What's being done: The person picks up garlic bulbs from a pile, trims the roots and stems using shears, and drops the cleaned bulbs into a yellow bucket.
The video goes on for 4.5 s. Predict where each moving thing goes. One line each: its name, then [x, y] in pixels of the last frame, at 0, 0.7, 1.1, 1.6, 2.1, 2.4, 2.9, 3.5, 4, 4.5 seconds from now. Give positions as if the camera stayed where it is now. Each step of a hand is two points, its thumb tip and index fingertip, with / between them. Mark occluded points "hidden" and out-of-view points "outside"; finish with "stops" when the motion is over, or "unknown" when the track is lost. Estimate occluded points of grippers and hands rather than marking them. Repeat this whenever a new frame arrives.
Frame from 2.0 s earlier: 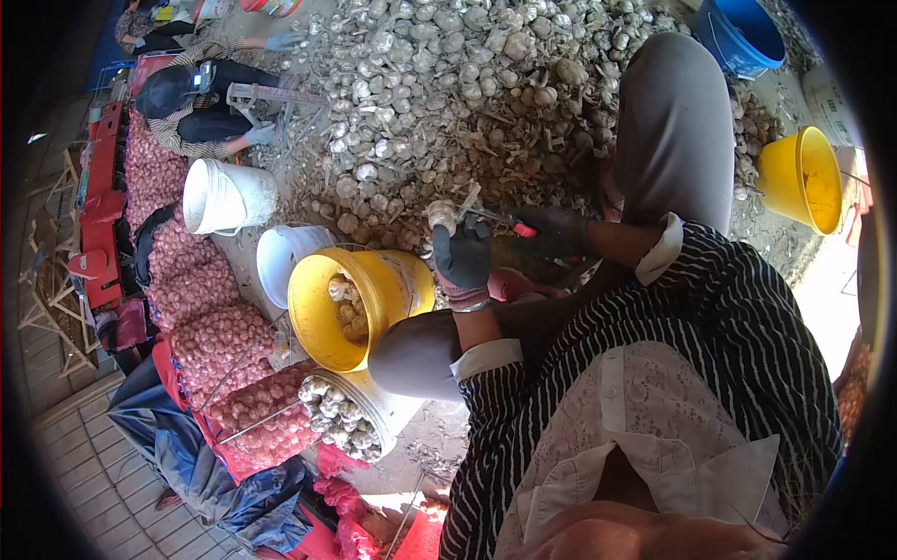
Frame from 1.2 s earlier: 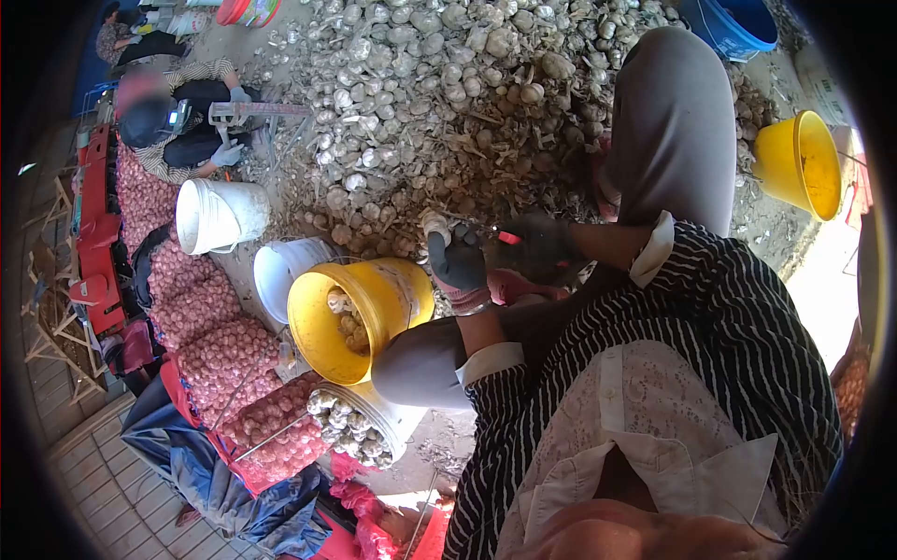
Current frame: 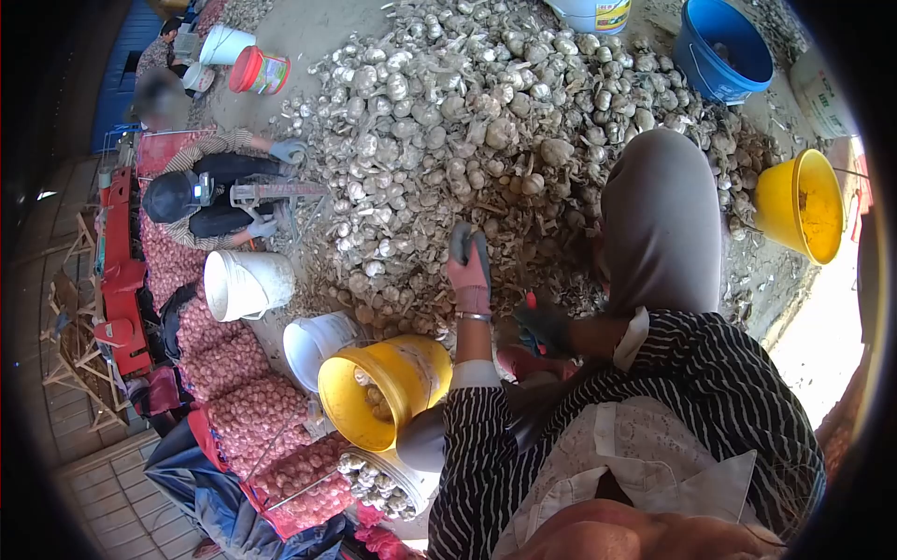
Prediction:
red-handled shears: [531, 297] [526, 300] [545, 289] [533, 279] [493, 288] [497, 318] [522, 313] [514, 319] stops
garlic bulb: hidden [481, 166] [482, 216] [487, 209] [433, 292] [446, 331] [475, 324] [450, 332] [482, 318] [480, 321]
left hand: [473, 238]/[459, 224] [492, 176]/[466, 157] [471, 228]/[465, 225] [504, 211]/[471, 210] [463, 300]/[454, 285] [470, 335]/[449, 325] [487, 334]/[482, 323] [477, 335]/[470, 325] [503, 323]/[467, 312] [501, 327]/[459, 315]
right hand: [512, 315]/[518, 324] [514, 311]/[518, 320] [525, 300]/[531, 308] [518, 296]/[522, 299] [505, 306]/[499, 267] [518, 332]/[500, 293] [541, 323]/[531, 305] [529, 326]/[521, 301] [537, 325]/[516, 304] [531, 344]/[524, 323]

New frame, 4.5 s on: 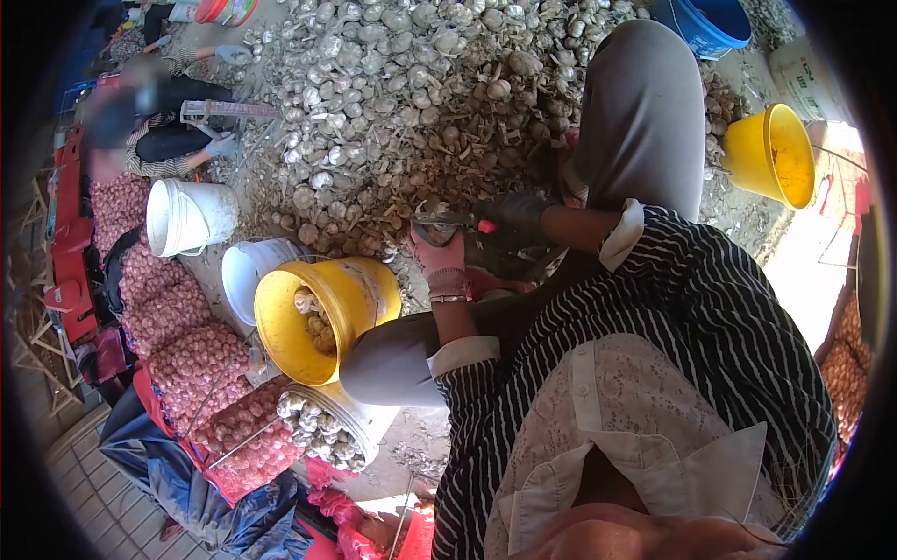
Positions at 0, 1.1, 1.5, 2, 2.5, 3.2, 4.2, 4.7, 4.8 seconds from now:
red-handled shears: [474, 223] [492, 142] [501, 108] [468, 180] [465, 205] [466, 206] [489, 221] [493, 196] [488, 192]
garlic bulb: [498, 88] [498, 88] [488, 86] [408, 186] [411, 209] [400, 228] [439, 231] [458, 241] [416, 251]
left hand: [459, 228]/[412, 214] [451, 149]/[447, 146] [498, 81]/[490, 105] [410, 194]/[390, 185] [403, 223]/[407, 205] [411, 226]/[394, 218] [455, 239]/[441, 219] [473, 257]/[466, 224] [439, 263]/[419, 236]
right hand: [494, 243]/[485, 222] [465, 160]/[463, 171] [487, 124]/[488, 102] [481, 200]/[488, 180] [473, 230]/[477, 207] [478, 224]/[478, 200] [513, 225]/[506, 211] [498, 215]/[506, 205] [488, 213]/[499, 204]

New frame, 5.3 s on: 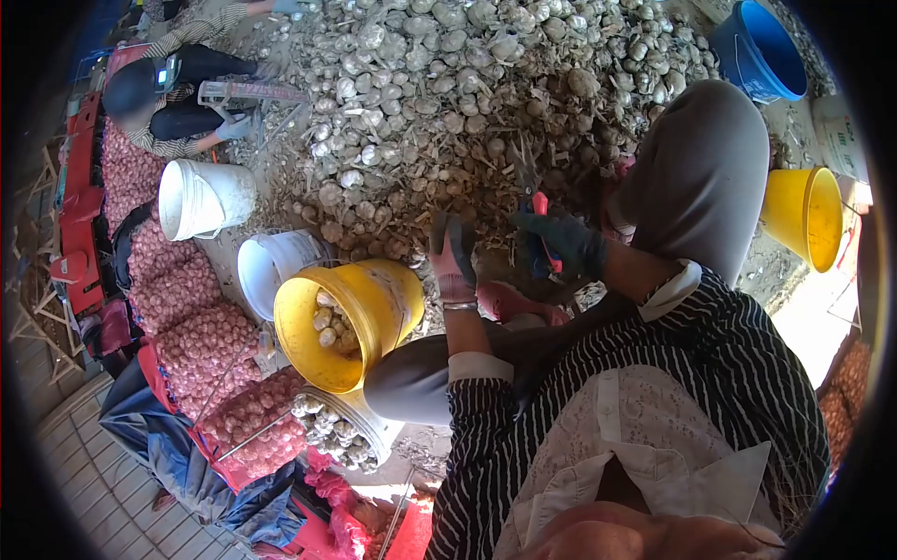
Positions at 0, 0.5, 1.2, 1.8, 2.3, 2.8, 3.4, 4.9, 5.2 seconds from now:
red-handled shears: [537, 199] [530, 189] [499, 235] [509, 226] [511, 207] [499, 214] [490, 243] [526, 259] [531, 257]
garlic bulb: hidden [452, 123] [464, 238] [421, 260] hidden hidden hidden hidden hidden
garlic bulb: hidden hidden hidden hidden hidden [385, 173] [425, 255] [479, 274] [483, 266]
left hand: [452, 225]/[449, 216] [464, 133]/[440, 115] [453, 235]/[475, 217] [410, 269]/[423, 270] [389, 187]/[363, 184] [384, 165]/[380, 164] [411, 261]/[431, 242] [495, 282]/[480, 261] [500, 269]/[478, 251]
right hand: [519, 223]/[520, 236] [511, 207]/[513, 212] [507, 257]/[507, 224] [491, 249]/[495, 256] [492, 224]/[498, 236] [485, 233]/[494, 240] [505, 264]/[501, 225] [546, 262]/[520, 235] [552, 267]/[540, 245]

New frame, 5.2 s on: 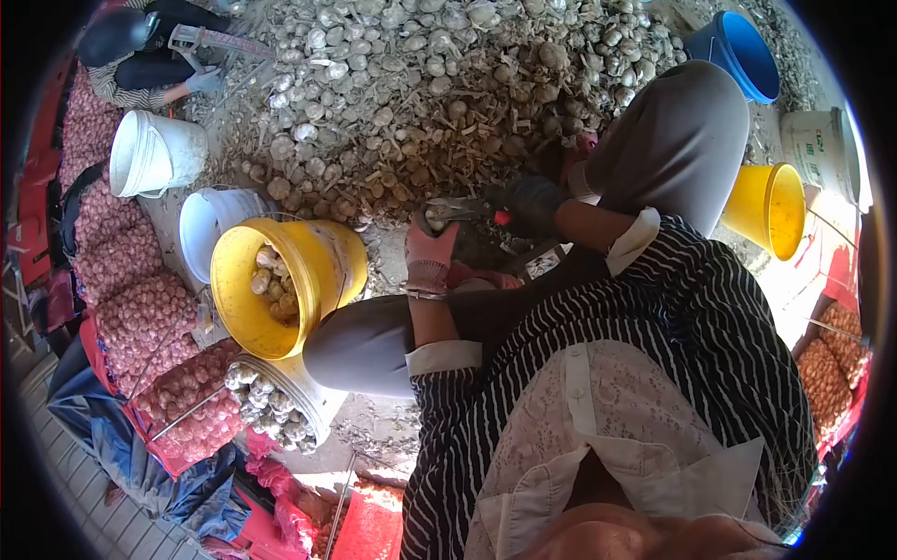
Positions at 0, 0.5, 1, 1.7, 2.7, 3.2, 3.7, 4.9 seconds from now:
red-handled shears: [488, 211] [472, 201] [495, 210] [482, 192] [474, 170] [479, 172] [477, 201] [490, 187]
garlic bulb: [436, 218] [419, 211] [436, 217] [294, 292] hidden hidden hidden hidden
garlic bulb: hidden hidden hidden hidden [391, 128] [391, 195] [419, 205] [303, 268]
left hand: [454, 221]/[432, 203] [432, 215]/[415, 199] [444, 223]/[436, 207] [300, 312]/[298, 272] [375, 124]/[394, 120] [372, 193]/[387, 188] [437, 215]/[401, 196] [305, 288]/[303, 262]
right hand: [510, 222]/[498, 199] [492, 211]/[490, 194] [516, 218]/[498, 192] [489, 208]/[495, 196] [467, 183]/[479, 177] [471, 200]/[477, 194] [499, 212]/[492, 183] [481, 207]/[492, 208]

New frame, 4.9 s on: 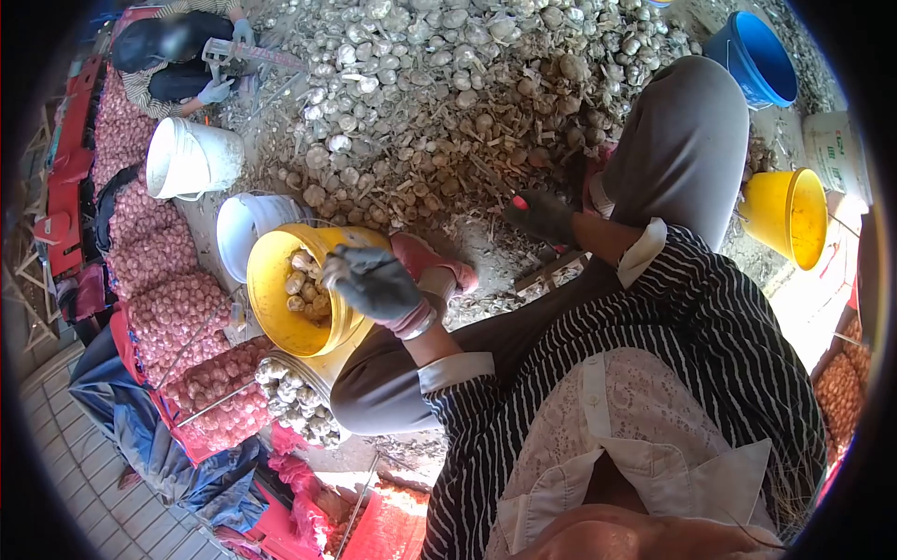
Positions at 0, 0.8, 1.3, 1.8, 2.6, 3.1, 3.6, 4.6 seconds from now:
red-handled shears: [513, 197] [513, 172] [500, 184] [492, 209] [541, 154] [538, 144] [516, 158] [510, 201]
garlic bulb: hidden [464, 95] [457, 152] [424, 218] hidden hidden hidden hidden
garlic bulb: [483, 121] [483, 121] [483, 121] [483, 121] [483, 121] [485, 129] [472, 157] [452, 213]
left hand: [337, 288]/[335, 264] [476, 98]/[452, 98] [467, 156]/[474, 160] [440, 221]/[415, 204] [449, 179]/[446, 175] [494, 137]/[467, 129] [488, 165]/[457, 149] [472, 216]/[443, 203]
right hand: [504, 216]/[515, 218] [494, 179]/[497, 189] [495, 198]/[506, 189] [497, 227]/[499, 195] [520, 153]/[516, 163] [517, 149]/[515, 152] [511, 173]/[515, 157] [520, 221]/[518, 197]

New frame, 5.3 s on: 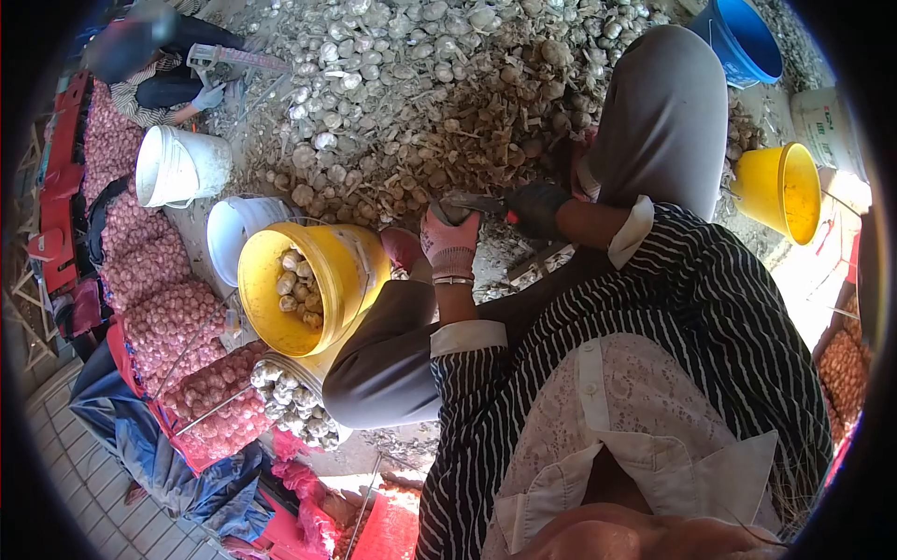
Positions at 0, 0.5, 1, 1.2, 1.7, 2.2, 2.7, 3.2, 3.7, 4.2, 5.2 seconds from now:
red-handled shears: [498, 209] [495, 200] [488, 195] [492, 178] [519, 133] [502, 138] [475, 175] [495, 203] [499, 176] [487, 203] [520, 159]
garlic bulb: [451, 210] [410, 211] [445, 187] [327, 237] hidden hidden hidden hidden hidden hidden hidden
garlic bulb: hidden hidden hidden hidden hidden [433, 52] [416, 182] [443, 206] [449, 203] [443, 199] hidden
left hand: [470, 213]/[448, 204] [397, 213]/[405, 198] [426, 203]/[446, 185] [329, 280]/[325, 233] [436, 98]/[425, 92] [443, 53]/[429, 48] [432, 189]/[410, 170] [461, 212]/[437, 200] [468, 209]/[457, 194] [455, 213]/[458, 196] [526, 48]/[497, 41]
right hand: [520, 221]/[519, 208] [491, 221]/[499, 207] [482, 213]/[490, 207] [481, 196]/[488, 207] [495, 131]/[487, 157] [474, 146]/[479, 162] [493, 185]/[488, 148] [523, 210]/[519, 199] [511, 191]/[510, 179] [492, 225]/[496, 204] [499, 154]/[489, 163]

